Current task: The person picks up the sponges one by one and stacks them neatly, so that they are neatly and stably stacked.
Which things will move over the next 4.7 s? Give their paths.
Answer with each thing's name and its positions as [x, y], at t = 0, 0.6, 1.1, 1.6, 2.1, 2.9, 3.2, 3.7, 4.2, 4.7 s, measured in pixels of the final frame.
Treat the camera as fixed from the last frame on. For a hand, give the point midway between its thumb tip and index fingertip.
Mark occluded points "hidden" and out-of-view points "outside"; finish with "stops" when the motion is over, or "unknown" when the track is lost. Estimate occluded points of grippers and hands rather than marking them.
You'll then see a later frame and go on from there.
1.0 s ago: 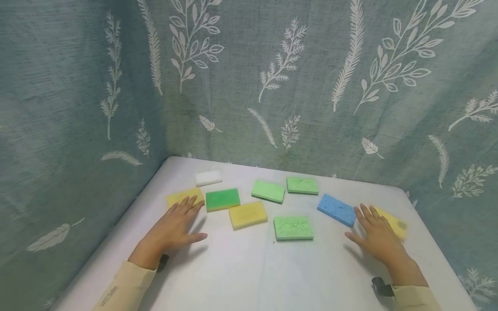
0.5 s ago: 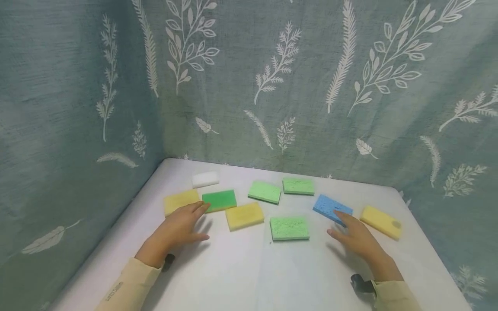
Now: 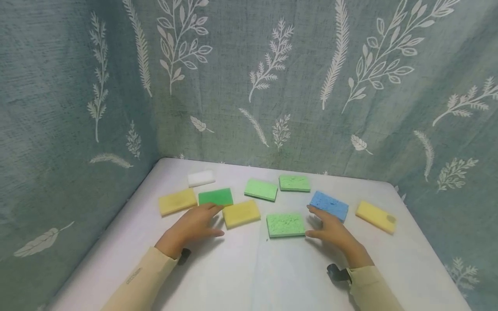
light green sponge: [286, 225] [286, 225] [287, 224] [284, 229] [283, 231] [284, 232] [283, 233] [282, 237] stops
yellow sponge: [241, 213] [241, 213] [243, 212] [245, 211] [250, 211] [267, 214] [270, 215] [277, 220] [283, 225] [284, 227]
left hand: [217, 219] [225, 216] [227, 215] [228, 212] [233, 211] [249, 212] [252, 213] [259, 218] [264, 222] [265, 225]
right hand: [299, 219] [289, 221] [289, 223] [286, 229] stops

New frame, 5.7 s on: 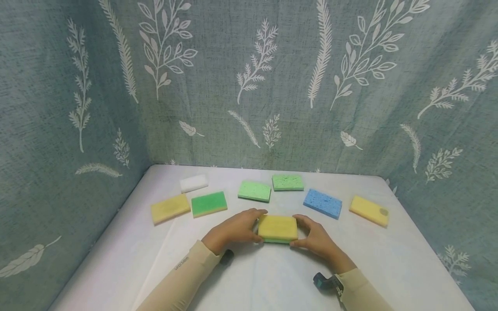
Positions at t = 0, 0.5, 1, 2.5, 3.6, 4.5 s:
green-topped yellow sponge: [209, 204] [209, 204] [209, 204] [211, 203] [224, 202] [246, 208]
left hand: [259, 225] [256, 225] [235, 211] [199, 204] [212, 203] [233, 208]

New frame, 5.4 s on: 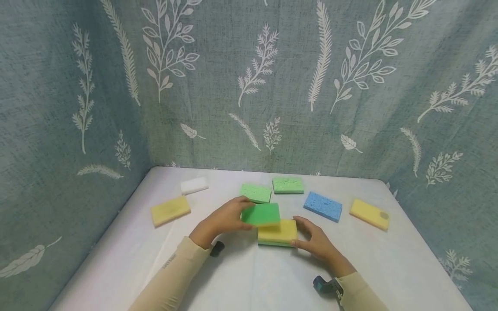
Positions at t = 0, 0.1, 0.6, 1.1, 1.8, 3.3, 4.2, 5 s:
green-topped yellow sponge: [261, 215] [263, 216] [273, 218] [276, 222] stops
left hand: [248, 215] [250, 215] [259, 218] [264, 222] [266, 225] [262, 225] [248, 220] [213, 210]

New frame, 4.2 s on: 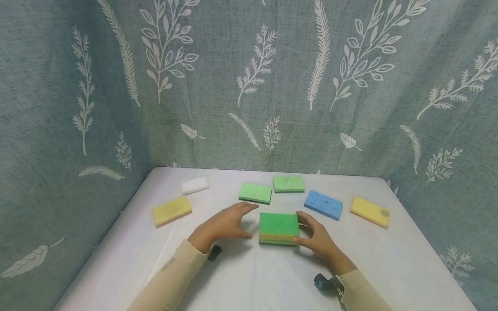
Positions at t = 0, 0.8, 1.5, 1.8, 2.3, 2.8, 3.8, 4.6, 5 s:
yellow sponge: [172, 211] [172, 211] [172, 211] [172, 211] [172, 211] [170, 208] [169, 212] [182, 210] [193, 211]
left hand: [249, 220] [214, 209] [186, 201] [178, 202] [167, 206] [163, 211] [162, 212] [181, 206] [191, 206]

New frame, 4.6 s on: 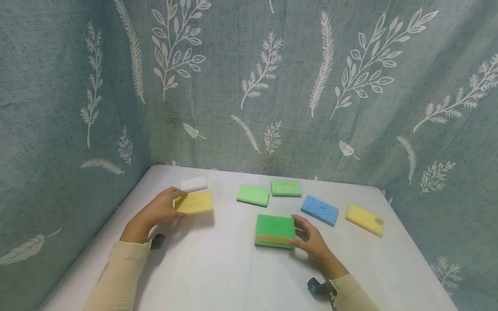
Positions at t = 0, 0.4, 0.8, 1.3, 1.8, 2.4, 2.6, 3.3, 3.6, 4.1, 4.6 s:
yellow sponge: [194, 203] [204, 203] [215, 205] [231, 206] [242, 208] [252, 211] [258, 212] [267, 214] [271, 216] [277, 220] [278, 223]
left hand: [181, 204] [191, 204] [203, 206] [217, 208] [229, 208] [239, 211] [243, 212] [252, 213] [257, 215] [263, 219] [264, 221]

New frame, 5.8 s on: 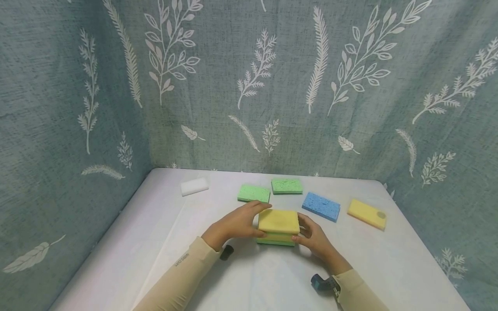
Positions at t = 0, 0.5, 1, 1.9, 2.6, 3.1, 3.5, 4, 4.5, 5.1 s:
left hand: [263, 220] [263, 219] [263, 219] [257, 218] [243, 199] [243, 193] [243, 194] [242, 194] [240, 195] [245, 193]

